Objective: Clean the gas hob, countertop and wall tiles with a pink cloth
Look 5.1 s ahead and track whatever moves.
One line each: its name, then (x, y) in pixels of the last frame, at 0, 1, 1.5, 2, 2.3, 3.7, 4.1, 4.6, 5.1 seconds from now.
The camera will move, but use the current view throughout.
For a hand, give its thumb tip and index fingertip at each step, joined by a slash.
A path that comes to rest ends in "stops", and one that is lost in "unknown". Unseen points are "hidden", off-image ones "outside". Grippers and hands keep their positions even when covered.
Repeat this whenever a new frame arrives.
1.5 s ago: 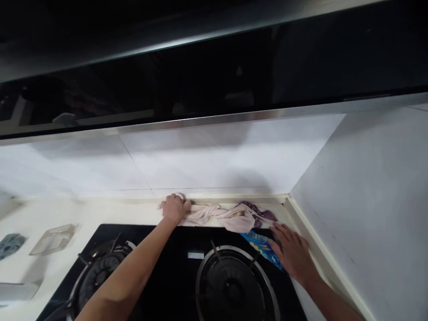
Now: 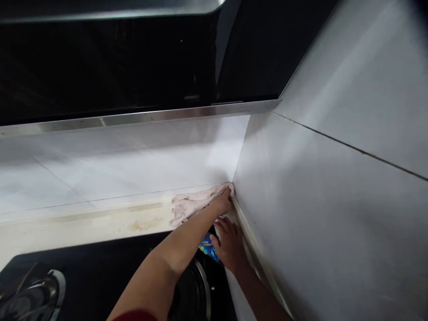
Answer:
pink cloth with purple pattern: (195, 204) (193, 206) (192, 206) (198, 211) (191, 205) (188, 210) (190, 217) (165, 223) (175, 221)

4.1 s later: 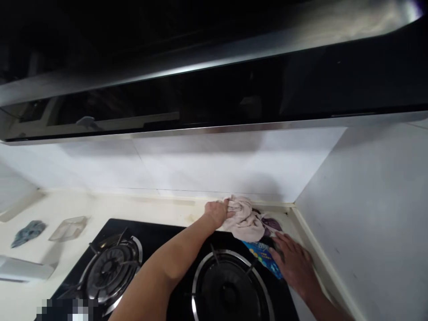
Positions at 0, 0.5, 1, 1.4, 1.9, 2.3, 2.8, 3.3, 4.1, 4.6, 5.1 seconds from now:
pink cloth with purple pattern: (243, 219) (216, 219) (228, 221) (225, 215) (241, 222) (261, 225) (225, 219) (170, 210) (252, 219) (163, 212) (196, 218)
left hand: (235, 213)/(227, 202) (168, 201)/(157, 200) (217, 209)/(202, 200) (263, 214)/(245, 205) (233, 226)/(233, 214) (250, 221)/(260, 216) (202, 220)/(211, 213) (162, 201)/(165, 195) (241, 214)/(244, 213) (145, 205)/(151, 200) (187, 216)/(188, 210)

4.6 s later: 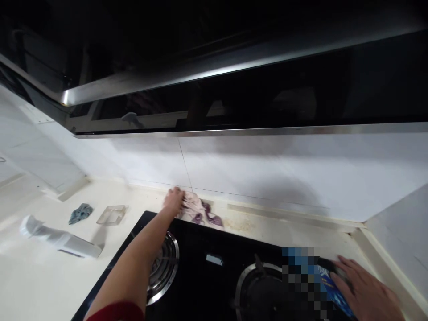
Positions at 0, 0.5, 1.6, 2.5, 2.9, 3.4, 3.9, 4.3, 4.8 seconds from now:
pink cloth with purple pattern: (195, 210) (231, 221) (291, 237) (353, 248) (246, 218) (340, 263) outside outside (232, 226)
left hand: (179, 201)/(183, 196) (221, 217)/(222, 210) (219, 269)/(216, 246) (214, 264)/(215, 245) (212, 261)/(214, 244) (212, 260)/(213, 243) (213, 259)/(213, 242) (213, 260)/(213, 244) (212, 262)/(214, 246)

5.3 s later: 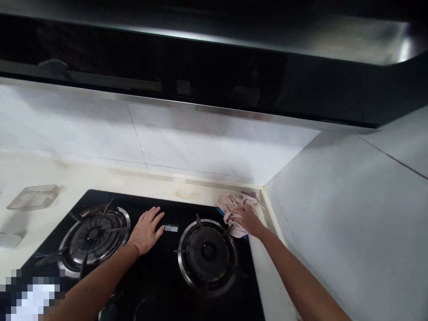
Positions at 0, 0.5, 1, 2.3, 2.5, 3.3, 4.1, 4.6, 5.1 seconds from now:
pink cloth with purple pattern: (235, 210) (254, 288) outside (186, 320) (171, 304) (172, 212) (161, 236) (155, 250) (151, 229)
left hand: (162, 226)/(164, 214) (162, 224)/(164, 212) (171, 270)/(176, 257) outside (21, 318)/(35, 300) (33, 302)/(43, 285) (32, 302)/(42, 286) stops
right hand: (234, 216)/(230, 213) (256, 314)/(244, 297) outside outside/(214, 310) (177, 300)/(192, 283) (186, 203)/(188, 192) unknown

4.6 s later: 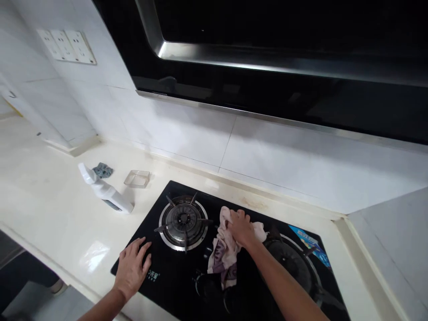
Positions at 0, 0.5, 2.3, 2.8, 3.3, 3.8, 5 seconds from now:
pink cloth with purple pattern: (227, 244) (224, 224) (204, 191) (196, 187) (189, 183) (170, 181) (139, 257)
left hand: (148, 254)/(151, 244) (148, 255)/(151, 245) (147, 255)/(149, 244) (147, 256)/(151, 246) (150, 257)/(152, 248) (153, 261)/(154, 251) (121, 269)/(129, 254)
right hand: (230, 221)/(232, 210) (213, 221)/(212, 204) (205, 195)/(198, 188) unknown

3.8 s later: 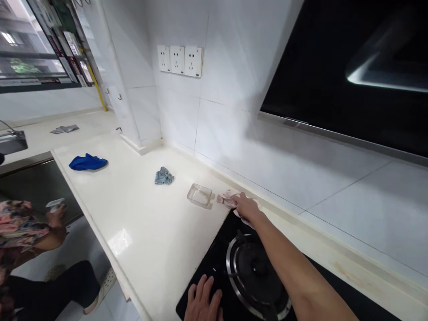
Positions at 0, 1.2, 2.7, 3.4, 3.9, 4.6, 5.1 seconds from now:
pink cloth with purple pattern: (233, 202) (206, 295) hidden outside outside outside outside
left hand: (218, 304)/(221, 291) (191, 305)/(200, 289) outside outside (243, 252)/(227, 246) outside outside
right hand: (238, 207)/(234, 204) outside/(199, 315) unknown

